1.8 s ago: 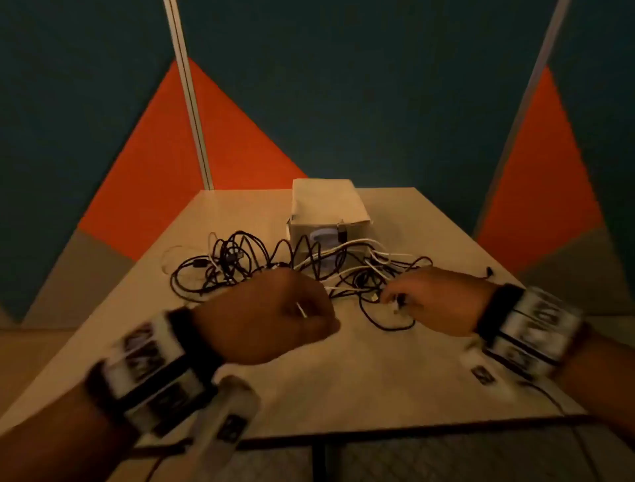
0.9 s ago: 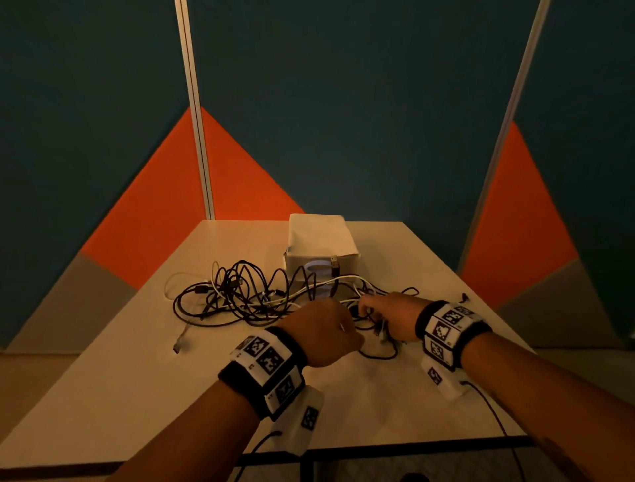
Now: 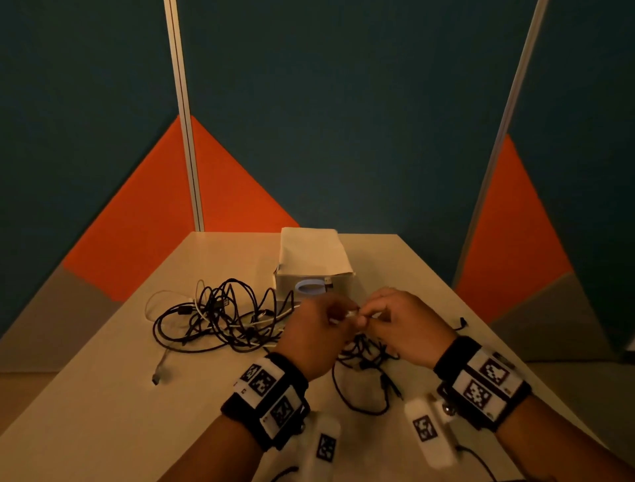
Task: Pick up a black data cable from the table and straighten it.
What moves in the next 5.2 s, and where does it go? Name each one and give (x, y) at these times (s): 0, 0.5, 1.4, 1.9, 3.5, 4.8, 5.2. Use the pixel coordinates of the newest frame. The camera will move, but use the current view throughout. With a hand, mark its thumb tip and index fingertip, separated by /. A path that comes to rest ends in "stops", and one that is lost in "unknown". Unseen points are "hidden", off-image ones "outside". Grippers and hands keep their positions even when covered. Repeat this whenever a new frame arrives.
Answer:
tangle of black and white cables: (268, 320) (270, 322) (274, 322) (265, 321) (229, 324) (260, 338) (260, 338)
white data cable: (351, 316) (344, 320) (344, 315) (351, 305) (321, 343) stops
left hand: (361, 318)/(357, 315) (341, 345)/(346, 350) (355, 366)/(345, 357) (357, 327)/(341, 340) (279, 287)/(307, 305) unknown
right hand: (354, 320)/(353, 327) (372, 363)/(359, 348) (367, 361)/(366, 350) (381, 338)/(376, 339) (324, 354)/(311, 355) (312, 388)/(305, 372) unknown

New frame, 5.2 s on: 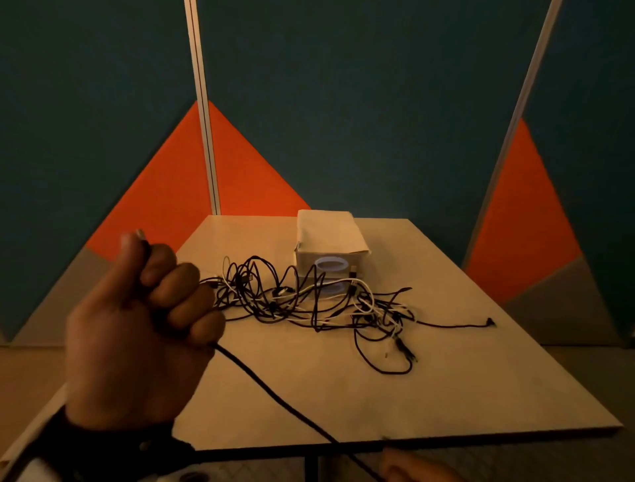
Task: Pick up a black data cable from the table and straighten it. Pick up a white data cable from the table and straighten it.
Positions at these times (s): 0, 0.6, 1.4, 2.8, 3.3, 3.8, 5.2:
tangle of black and white cables: (303, 301) (303, 301) (303, 301) (298, 311) (283, 304) (293, 301) (281, 302)
short black data cable: hidden hidden (281, 446) (286, 409) (252, 416) (208, 425) hidden
black USB cable: (382, 371) (382, 371) (388, 367) (316, 360) (192, 333) (270, 388) (227, 369)
white data cable: (359, 298) (359, 298) (359, 298) (359, 298) (359, 298) (359, 298) (341, 309)

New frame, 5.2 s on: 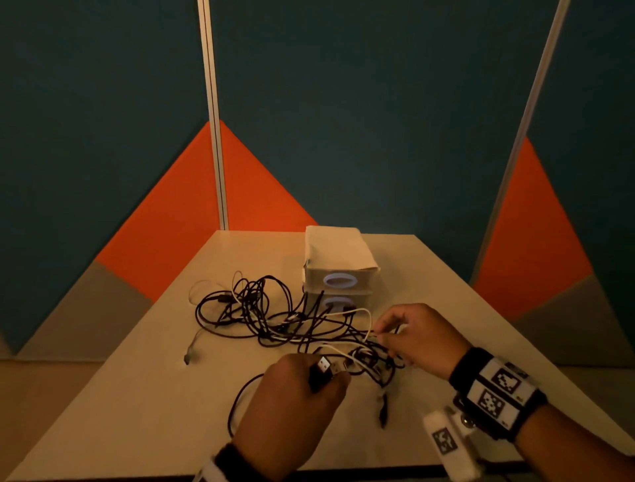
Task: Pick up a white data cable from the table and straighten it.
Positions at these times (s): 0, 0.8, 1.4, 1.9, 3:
black USB cable: (243, 390) (237, 397) (225, 389) (224, 392) (342, 359)
white data cable: (355, 328) (349, 344) (356, 323) (355, 313) (357, 312)
left hand: (349, 366)/(326, 398) (356, 385)/(337, 416) (343, 382)/(320, 414) (344, 381)/(321, 414) (336, 388)/(314, 420)
right hand: (380, 337)/(376, 335) (363, 374)/(357, 371) (380, 315)/(374, 317) (377, 312)/(374, 314) (390, 257)/(392, 252)

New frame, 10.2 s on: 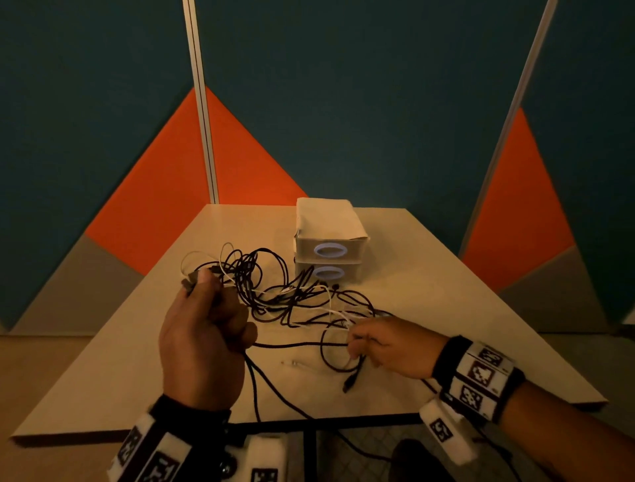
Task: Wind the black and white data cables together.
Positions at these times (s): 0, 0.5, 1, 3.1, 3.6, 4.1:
tangle of black and white cables: (283, 293) (272, 288) (282, 291) hidden (297, 290) (297, 290)
short black data cable: (255, 398) (141, 423) (202, 444) hidden hidden hidden
long black data cable: (298, 344) (212, 328) (313, 420) hidden hidden hidden
white data cable: (332, 318) (337, 315) (335, 311) hidden (385, 294) (385, 294)
left hand: (210, 277)/(209, 302) outside (222, 298)/(223, 296) unknown
right hand: (351, 347)/(353, 361) (358, 309)/(363, 320) (350, 302)/(340, 307) unknown

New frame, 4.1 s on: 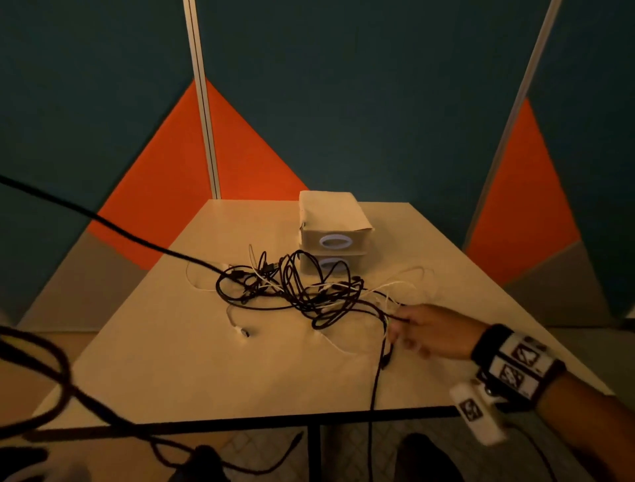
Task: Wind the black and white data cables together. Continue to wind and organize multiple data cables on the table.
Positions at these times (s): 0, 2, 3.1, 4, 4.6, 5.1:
short black data cable: hidden hidden (280, 420) (285, 440) stops
long black data cable: hidden hidden (292, 413) (343, 463) (341, 454) (340, 477)
black data cable: (404, 300) (404, 300) (396, 267) (323, 346) (310, 335) (308, 336)

